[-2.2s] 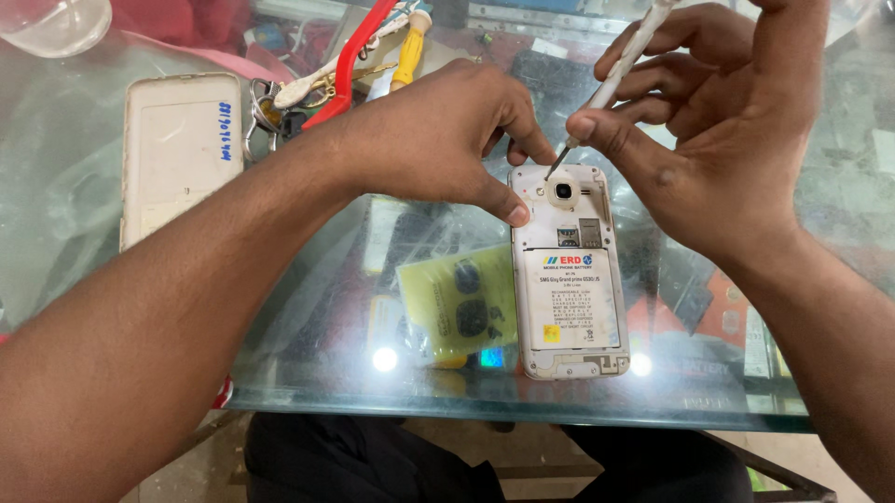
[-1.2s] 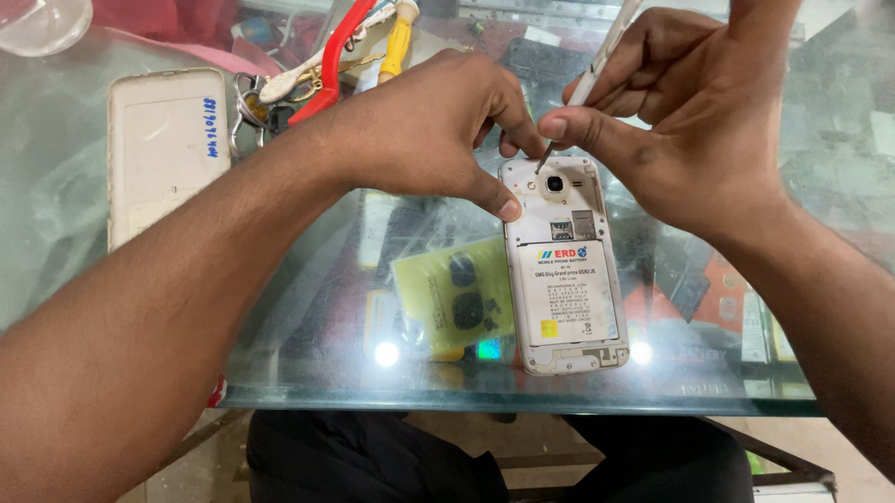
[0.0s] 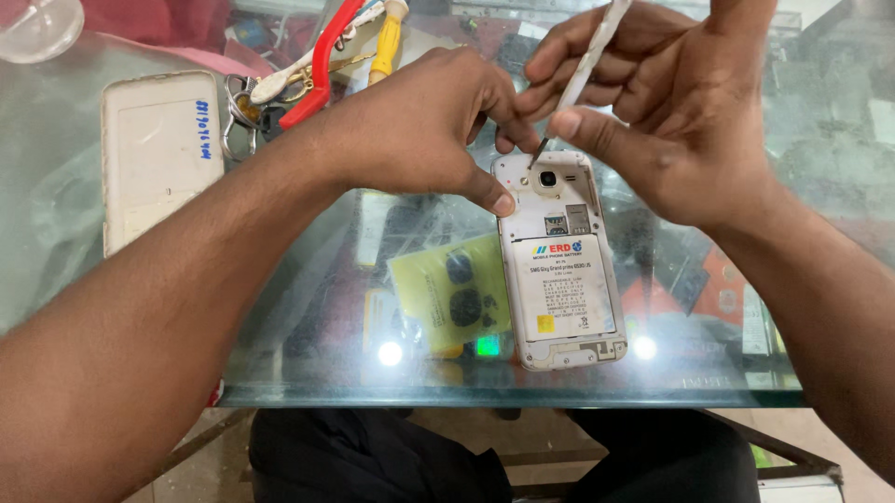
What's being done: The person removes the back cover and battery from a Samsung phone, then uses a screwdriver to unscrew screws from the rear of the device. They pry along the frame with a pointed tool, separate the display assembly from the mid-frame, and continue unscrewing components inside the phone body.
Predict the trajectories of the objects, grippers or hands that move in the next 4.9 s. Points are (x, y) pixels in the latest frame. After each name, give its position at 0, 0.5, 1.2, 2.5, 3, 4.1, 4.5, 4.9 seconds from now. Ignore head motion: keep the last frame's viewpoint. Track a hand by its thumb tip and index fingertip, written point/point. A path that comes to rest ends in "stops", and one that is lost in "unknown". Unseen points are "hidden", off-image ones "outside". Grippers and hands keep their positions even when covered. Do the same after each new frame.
right hand: (569, 101)/outside (549, 118)/outside (566, 110)/outside (575, 116)/(652, 11) (565, 115)/(631, 30) (564, 115)/(624, 25) (568, 112)/(626, 33) (571, 117)/(636, 22)

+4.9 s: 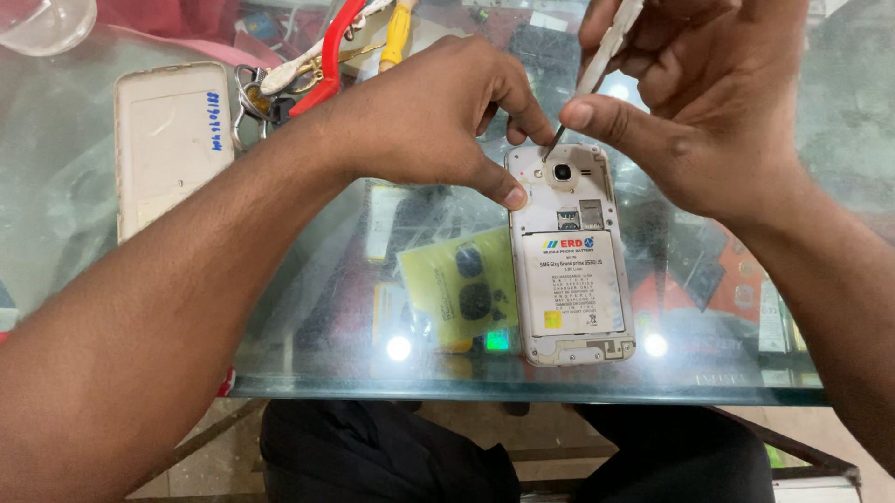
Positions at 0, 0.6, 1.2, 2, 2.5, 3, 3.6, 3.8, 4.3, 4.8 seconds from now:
white precision screwdriver with black cap: (601, 59) (613, 53) (614, 53) (615, 54) (616, 55) (600, 61) (604, 58) (607, 56) (617, 48) (627, 38)
left hand: (514, 211)/(543, 141) (515, 211)/(545, 140) (515, 211)/(542, 141) (517, 210)/(545, 140) (517, 211)/(544, 142) (516, 213)/(543, 144) (516, 213)/(542, 140) (516, 211)/(541, 142) (516, 211)/(540, 142) (527, 190)/(542, 142)
right hand: (585, 103)/outside (605, 75)/outside (615, 76)/(649, 5) (614, 78)/(648, 5) (609, 82)/(648, 10) (577, 111)/(653, 1) (581, 113)/outside (592, 103)/outside (621, 82)/outside (633, 65)/outside

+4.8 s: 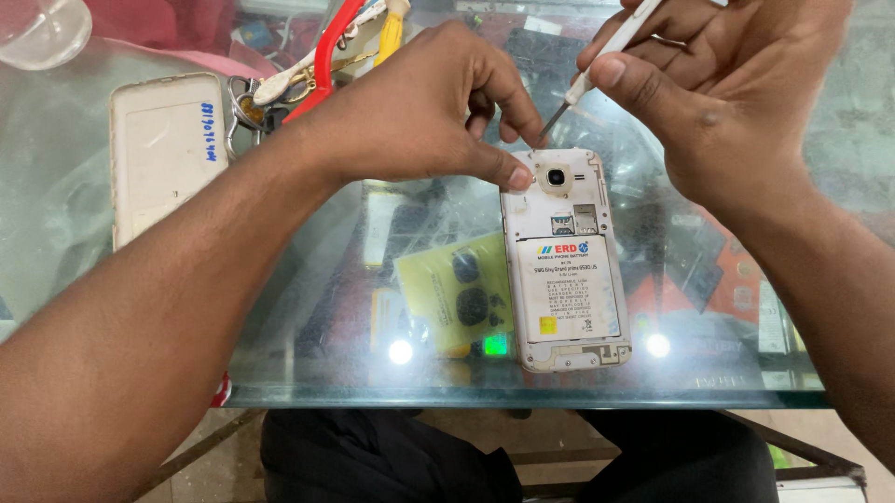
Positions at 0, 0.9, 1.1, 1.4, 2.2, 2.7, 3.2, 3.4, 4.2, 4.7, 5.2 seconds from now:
white precision screwdriver with black cap: (618, 42) (641, 27) (644, 24) (647, 20) (662, 5) (603, 40) (574, 45) (575, 45) (546, 70) stops
left hand: (520, 195)/(535, 147) (337, 120)/(320, 109) (149, 152)/(133, 139) (159, 170)/(142, 154) (488, 192)/(544, 103) (495, 220)/(531, 139) (498, 221)/(524, 147) (498, 222)/(529, 147) (497, 224)/(501, 148) (499, 223)/(532, 146) (497, 226)/(523, 148)
right hand: (625, 69)/outside (656, 44)/(643, 47) unknown

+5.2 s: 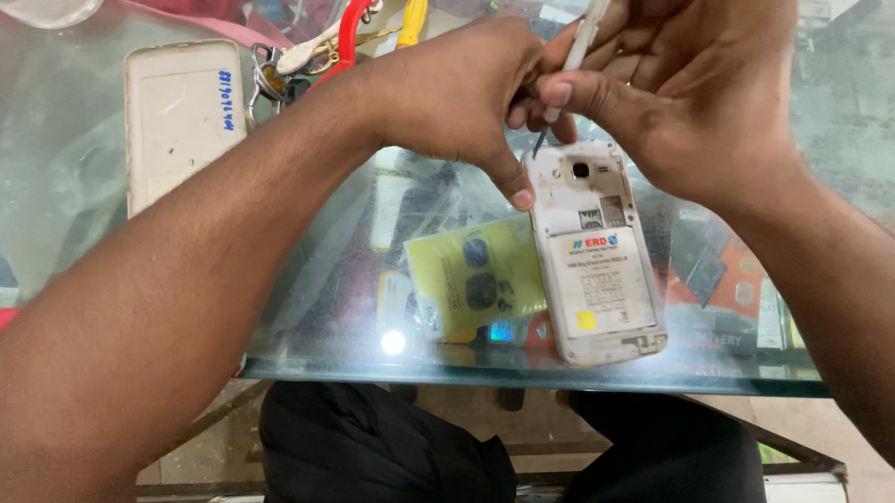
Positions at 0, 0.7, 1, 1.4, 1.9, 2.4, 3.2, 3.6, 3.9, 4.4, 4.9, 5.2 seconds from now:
white precision screwdriver with black cap: (579, 50) (591, 62) (599, 63) (607, 54) (610, 54) (637, 96) (666, 143) (781, 96) (748, 300) (679, 347) (653, 312) (662, 314)
white phone body with ERD battery: (593, 253) (612, 258) (613, 258) (599, 251) (613, 249) (614, 246) (618, 243) (632, 237) (629, 240) (599, 227) (600, 223) (598, 217)
left hand: (518, 209)/(547, 132) (540, 227)/(574, 111) (548, 230)/(582, 117) (546, 221)/(562, 119) (570, 233)/(557, 132) (568, 231)/(548, 136) (550, 281)/(599, 122) (559, 281)/(592, 118) (557, 274)/(594, 116) (527, 254)/(578, 111) (559, 217)/(552, 119) (583, 137)/(560, 104)
right hand: (562, 80)/(591, 38) (582, 98)/outside (576, 119)/outside (578, 106)/(687, 6) (591, 102)/(695, 6) (704, 6)/(713, 40) (679, 239)/(697, 179) (725, 213)/(747, 163) (698, 356)/(704, 264) (647, 359)/(664, 248) (580, 339)/(666, 220) (580, 337)/(660, 217)

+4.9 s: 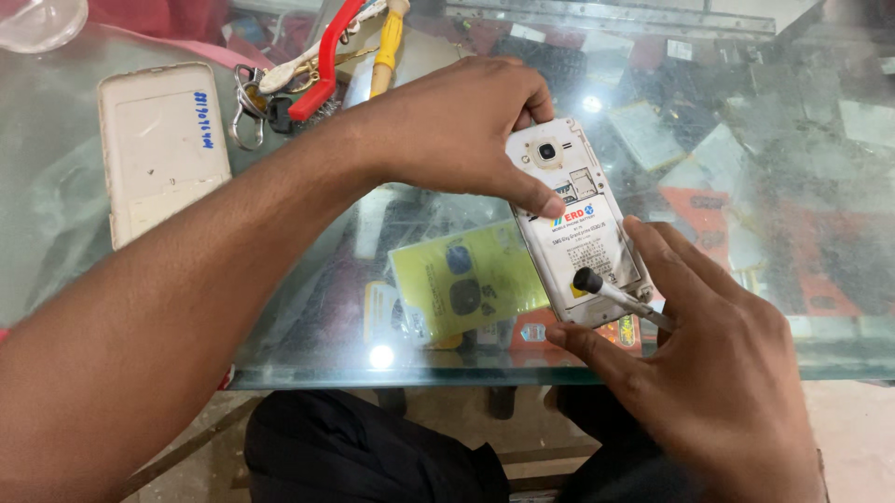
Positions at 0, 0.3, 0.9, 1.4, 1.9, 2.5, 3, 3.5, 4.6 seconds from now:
white precision screwdriver with black cap: (629, 303) (637, 305) (613, 291) (634, 303) (624, 300) (618, 273) (646, 277) (761, 67) (716, 47)
white phone body with ERD battery: (578, 224) (574, 218) (578, 220) (597, 219) (585, 223) (593, 186) (658, 160) (668, 9) (598, 59)
gold phone display assembly with white backing: hidden hidden (525, 224) (539, 229) (522, 228) (558, 175) (646, 145) (625, 56) (396, 44)
left hand: (540, 220)/(529, 130) (558, 146)/(535, 116) (522, 107)/(561, 112) (509, 216)/(566, 144) (522, 161)/(524, 134) (564, 48)/(583, 52) (597, 81)/(632, 42) (566, 8)/outside outside
right hand: (564, 333)/(636, 219) (565, 330)/(631, 216) (553, 303)/(649, 207) (572, 305)/(659, 207) (558, 313)/(654, 206) (554, 282)/(659, 179) (613, 263)/(619, 200) (749, 72)/(583, 72) (629, 104)/(594, 81)

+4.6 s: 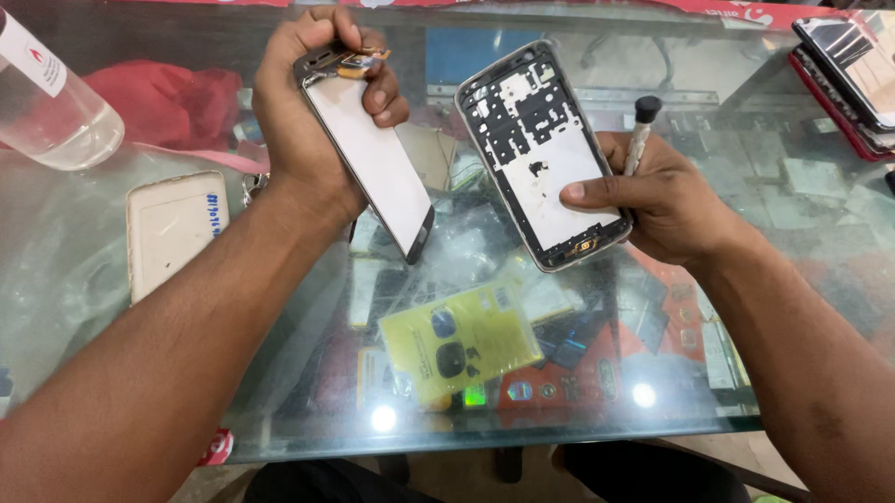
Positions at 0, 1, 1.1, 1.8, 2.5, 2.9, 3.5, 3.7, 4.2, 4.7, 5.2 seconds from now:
white precision screwdriver with black cap: (638, 145) (603, 171) (597, 175) (592, 174) (588, 178) (588, 178) (585, 178) (585, 179) (589, 170) (525, 335) (526, 269)
white phone body with ERD battery: (544, 155) (528, 161) (524, 168) (523, 175) (520, 180) (520, 181) (518, 183) (519, 182) (522, 170) (509, 270) (505, 268)
gold phone display assembly with white backing: (372, 154) (377, 149) (378, 149) (379, 151) (380, 152) (379, 150) (378, 150) (379, 151) (366, 142) (362, 137) (375, 155)
left hand: (318, 25)/(344, 48) (307, 5)/(352, 43) (311, 7)/(354, 46) (311, 9)/(356, 50) (314, 9)/(359, 50) (316, 11)/(359, 50) (312, 9)/(359, 55) (314, 10)/(360, 54) (301, 7)/(350, 48) (295, 15)/(349, 43) (319, 10)/(372, 61)
right hand: (572, 191)/(544, 171) (569, 211)/(547, 187) (565, 214)/(545, 193) (562, 215)/(542, 199) (558, 218)/(538, 200) (558, 219)/(539, 202) (556, 220)/(539, 204) (556, 220)/(540, 206) (560, 206)/(551, 176) (533, 332)/(499, 279) (518, 313)/(501, 236)

